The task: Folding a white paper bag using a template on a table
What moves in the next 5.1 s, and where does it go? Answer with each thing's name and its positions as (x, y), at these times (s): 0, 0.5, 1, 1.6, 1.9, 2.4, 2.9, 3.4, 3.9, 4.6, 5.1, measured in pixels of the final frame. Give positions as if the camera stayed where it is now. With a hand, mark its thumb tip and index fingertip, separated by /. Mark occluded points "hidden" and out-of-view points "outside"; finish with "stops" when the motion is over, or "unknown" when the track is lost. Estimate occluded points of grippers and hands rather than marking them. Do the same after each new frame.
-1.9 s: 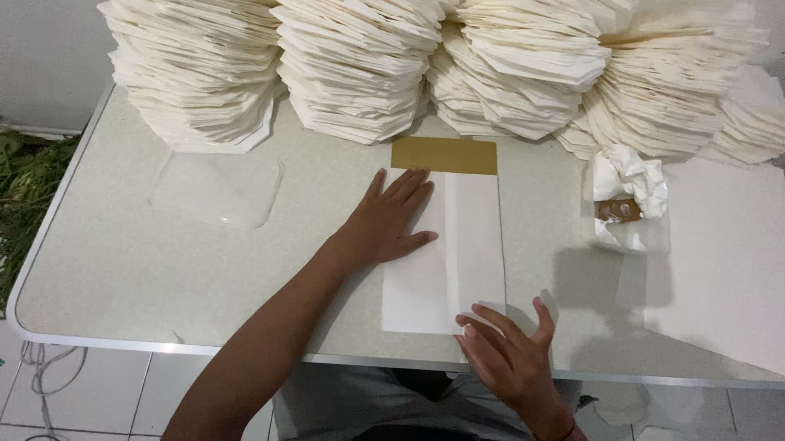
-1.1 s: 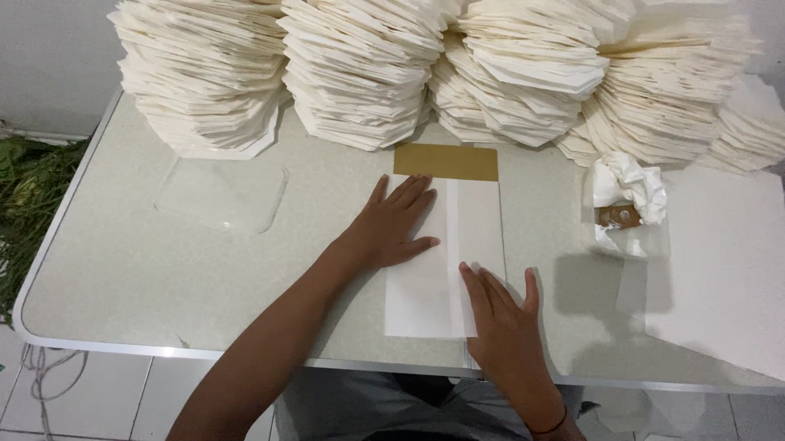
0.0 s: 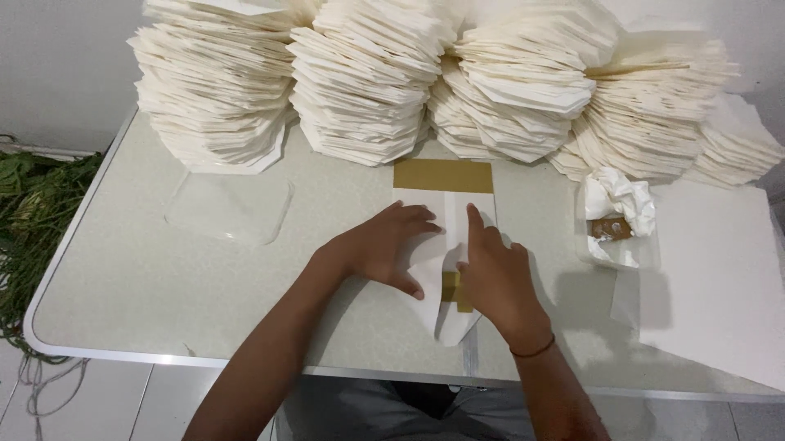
left hand: (427, 305)/(441, 230) (425, 293)/(439, 230) (427, 287)/(446, 228) (453, 286)/(458, 224) (460, 280)/(470, 218) (481, 269)/(470, 224) (471, 259)/(478, 242) (471, 272)/(486, 228) (466, 252)/(473, 231) (450, 275)/(449, 228) (432, 266)/(439, 241)
right hand: (465, 263)/(473, 210) (459, 273)/(474, 207) (504, 289)/(526, 229) (487, 282)/(505, 227) (487, 282)/(506, 227) (488, 283)/(502, 229) (475, 270)/(474, 226) (486, 260)/(478, 221) (485, 278)/(508, 204) (477, 264)/(494, 212) (486, 282)/(490, 225)

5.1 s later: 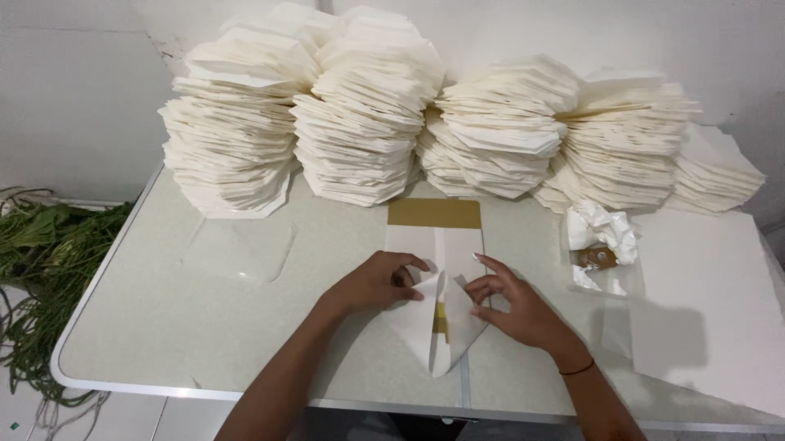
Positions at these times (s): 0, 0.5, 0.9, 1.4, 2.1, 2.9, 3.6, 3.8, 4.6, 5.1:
left hand: (421, 297)/(428, 274) (409, 317)/(426, 283) (414, 308)/(424, 278) (400, 315)/(413, 282) (421, 302)/(431, 279) (435, 285)/(439, 266) (441, 281)/(440, 261) (441, 277)/(441, 262) (452, 279)/(450, 257) (445, 269)/(447, 253)
right hand: (474, 311)/(476, 257) (469, 315)/(469, 268) (467, 307)/(470, 264) (472, 312)/(467, 277) (468, 299)/(470, 265) (454, 289)/(457, 241) (453, 296)/(472, 240) (462, 306)/(469, 257) (461, 293)/(472, 241) (459, 281)/(479, 239)

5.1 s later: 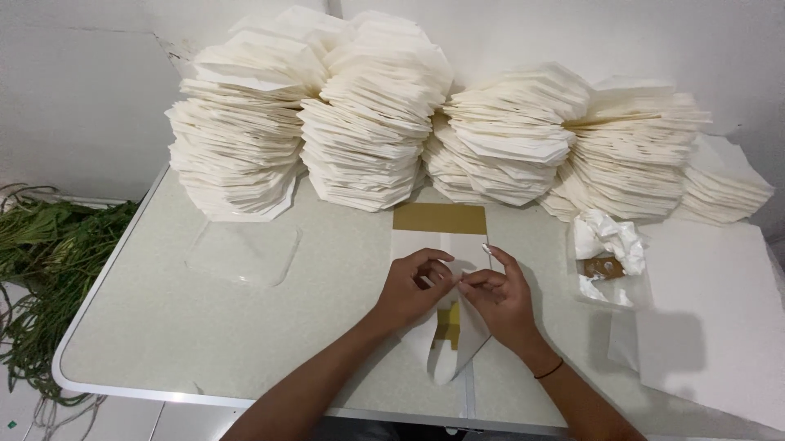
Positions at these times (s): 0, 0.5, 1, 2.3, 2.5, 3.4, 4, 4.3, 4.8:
left hand: (452, 278)/(454, 261) (428, 302)/(439, 283) (432, 294)/(433, 276) (428, 293)/(433, 275) (427, 293)/(432, 275) (423, 302)/(419, 284) (441, 384)/(435, 325) (444, 378)/(435, 324) (436, 338)/(431, 304)
right hand: (464, 290)/(486, 247) (473, 284)/(493, 250) (480, 382)/(492, 323) (392, 405)/(387, 333) (393, 409)/(393, 331) (474, 403)/(482, 338) outside/(453, 380) outside/(467, 359) (458, 368)/(460, 304)

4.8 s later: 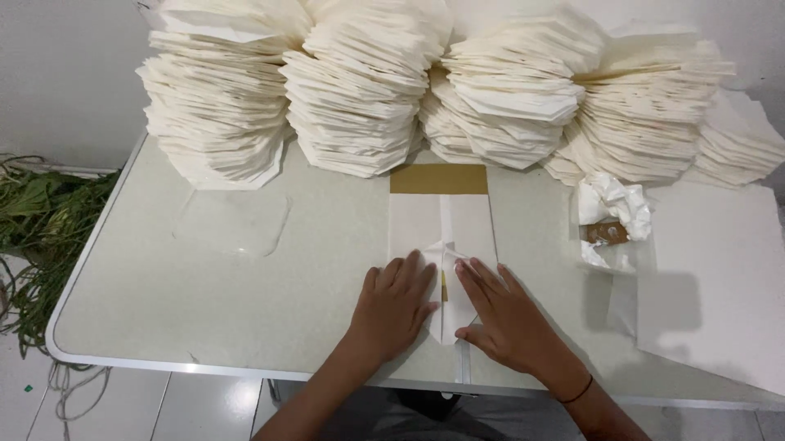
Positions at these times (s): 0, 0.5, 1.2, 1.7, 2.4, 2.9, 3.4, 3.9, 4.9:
left hand: (433, 303)/(428, 269) (437, 290)/(452, 261) (445, 282)/(460, 256) (443, 248)/(461, 215) (464, 248)/(476, 222) (459, 242)/(471, 221) (439, 256)/(450, 223) (439, 250)/(447, 228) (454, 250)/(457, 227)
right hand: (456, 332)/(458, 269) (473, 318)/(476, 260) (472, 321)/(475, 260) (467, 317)/(468, 263) (474, 260)/(480, 208) (464, 250)/(472, 206) (463, 242)/(476, 205) (457, 237)/(472, 206) (455, 249)/(465, 216)

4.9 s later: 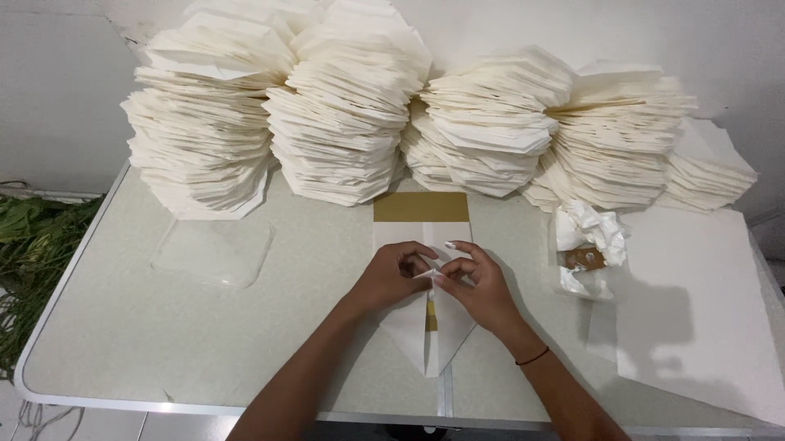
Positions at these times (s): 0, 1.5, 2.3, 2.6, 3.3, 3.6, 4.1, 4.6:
left hand: (435, 281)/(438, 257) (400, 299)/(413, 270) (406, 311)/(414, 296) (409, 321)/(421, 287) (408, 320)/(420, 283) stops
right hand: (437, 280)/(446, 246) (436, 273)/(444, 246) (445, 282)/(443, 262) (445, 330)/(435, 283) (426, 328)/(438, 270) (426, 337)/(433, 276) (449, 347)/(456, 283) outside/(432, 365)

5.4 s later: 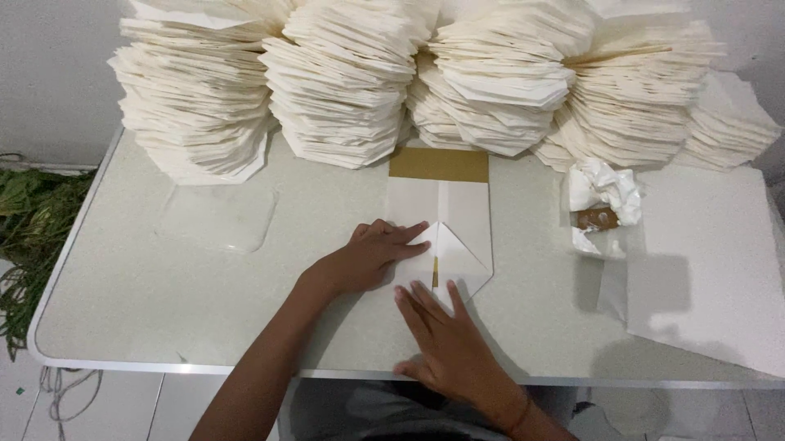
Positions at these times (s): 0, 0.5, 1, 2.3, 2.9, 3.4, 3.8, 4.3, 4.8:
left hand: (383, 265)/(430, 246) (383, 263)/(428, 246) (401, 255)/(422, 246) (417, 249)/(424, 233) (434, 223)/(435, 224) (440, 220)/(439, 225) (435, 219)/(439, 223) stops
right hand: (390, 370)/(396, 296) (415, 409)/(422, 326) (419, 297)/(422, 234) (446, 227)/(459, 191) (448, 215)/(462, 185) stops

